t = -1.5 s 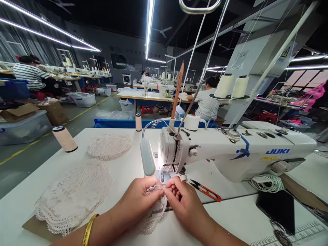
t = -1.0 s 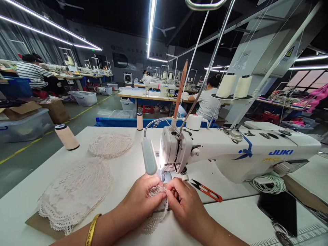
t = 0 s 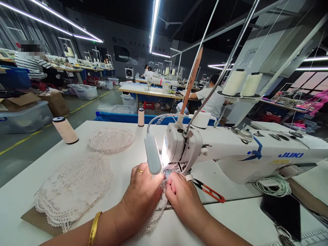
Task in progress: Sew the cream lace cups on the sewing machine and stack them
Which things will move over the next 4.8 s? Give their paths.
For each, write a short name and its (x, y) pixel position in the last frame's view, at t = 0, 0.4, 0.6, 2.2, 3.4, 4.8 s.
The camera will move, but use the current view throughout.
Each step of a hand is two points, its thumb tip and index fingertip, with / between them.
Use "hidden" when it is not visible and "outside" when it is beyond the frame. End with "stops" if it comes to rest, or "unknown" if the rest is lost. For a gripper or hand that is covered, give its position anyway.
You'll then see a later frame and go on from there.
cream lace cup: (157, 210) (160, 209) (160, 206) (161, 179) (161, 184) (158, 179)
left hand: (155, 184)/(160, 185) (159, 187)/(161, 197) (160, 185)/(160, 196) (155, 181)/(158, 183) (158, 190)/(157, 200) unknown
right hand: (172, 183)/(172, 190) (172, 185)/(169, 194) (175, 186)/(167, 190) (168, 180)/(169, 188) (176, 189)/(168, 191) (169, 192)/(161, 188)

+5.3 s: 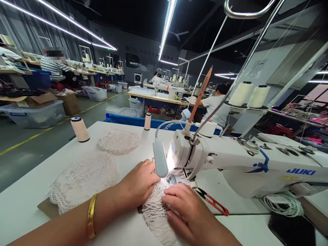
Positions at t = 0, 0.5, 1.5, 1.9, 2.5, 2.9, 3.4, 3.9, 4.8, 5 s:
cream lace cup: (159, 209) (171, 194) (171, 192) (171, 192) (171, 188) (170, 186) (164, 178) (145, 163) (118, 142) (120, 142)
left hand: (153, 182)/(155, 187) (164, 206)/(165, 207) (163, 201)/(165, 207) (163, 200)/(163, 206) (162, 196)/(163, 203) (162, 192)/(165, 198) (166, 170)/(163, 175) unknown
right hand: (177, 201)/(169, 198) (183, 202)/(173, 205) (182, 200)/(171, 201) (182, 199)/(173, 203) (184, 195)/(171, 193) (184, 196)/(170, 195) (182, 190)/(169, 179) (180, 192)/(169, 185) (179, 193)/(170, 190) (179, 193)/(170, 190)

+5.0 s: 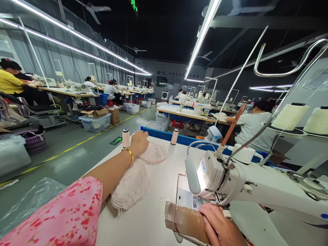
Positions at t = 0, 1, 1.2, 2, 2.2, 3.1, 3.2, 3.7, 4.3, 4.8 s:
cream lace cup: (131, 185) (131, 185) (131, 185) (148, 236) outside outside outside outside (199, 245) (201, 241)
left hand: (151, 141)/(149, 136) (159, 145)/(159, 140) (145, 149)/(146, 149) (161, 200)/(157, 209) (185, 206)/(184, 206) (198, 220)/(192, 223) (199, 220)/(192, 223) (205, 226)/(200, 222) (193, 212)/(189, 212) (196, 208)/(193, 219)

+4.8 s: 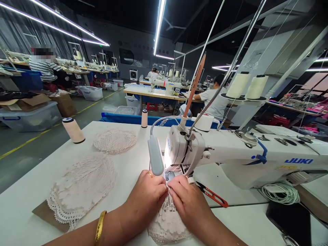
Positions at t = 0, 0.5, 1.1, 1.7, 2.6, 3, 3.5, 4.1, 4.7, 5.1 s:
cream lace cup: (169, 216) (170, 209) (170, 203) (168, 183) (167, 184) (167, 188) (170, 190) (170, 188) (169, 185) (171, 183)
left hand: (165, 186)/(163, 197) (163, 190)/(166, 194) (163, 221)/(164, 206) (160, 187)/(163, 190) (166, 190)/(165, 196) (172, 193)/(163, 200) (168, 206)/(166, 217) (167, 191)/(166, 200) (165, 201)/(164, 212) (163, 190)/(164, 200)
right hand: (174, 187)/(169, 191) (179, 185)/(169, 185) (173, 199)/(168, 193) (177, 184)/(175, 191) (177, 182)/(175, 190) (178, 183)/(176, 193) (171, 202)/(180, 211) (171, 195)/(173, 193) (180, 200)/(174, 210) (183, 195)/(174, 202)

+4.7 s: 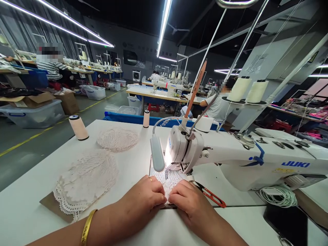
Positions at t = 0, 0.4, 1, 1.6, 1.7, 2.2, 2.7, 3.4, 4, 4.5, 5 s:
cream lace cup: (169, 184) (170, 182) (169, 179) (164, 176) (163, 176) (164, 199) (165, 204) (169, 200) (168, 191) (167, 184) (164, 175)
left hand: (164, 198)/(163, 209) (163, 188)/(164, 197) (161, 183)/(163, 192) (160, 179)/(162, 180) (160, 181)/(160, 177) (158, 186)/(158, 195) (160, 192)/(161, 197) (163, 198)/(163, 200) (162, 195)/(162, 205) (158, 194)/(158, 204) (160, 179)/(156, 189)
right hand: (179, 199)/(173, 207) (182, 194)/(173, 201) (183, 190)/(170, 191) (183, 188)/(169, 180) (183, 188)/(169, 180) (181, 190)/(173, 197) (179, 193)/(167, 196) (180, 192)/(167, 192) (182, 194)/(170, 195) (179, 194)/(169, 198) (181, 189)/(167, 184)

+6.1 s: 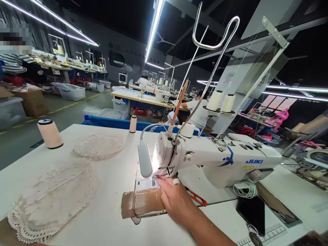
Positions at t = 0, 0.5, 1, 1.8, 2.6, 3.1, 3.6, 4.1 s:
cream lace cup: hidden hidden (138, 174) (143, 219) (154, 228) (156, 226) (154, 227) (154, 228)
right hand: (166, 190)/(155, 181) (166, 191)/(154, 180) (167, 192)/(155, 184) (164, 222)/(159, 229) (158, 199)/(156, 204) (160, 198)/(158, 204) (161, 198)/(158, 205) (162, 197)/(157, 200)

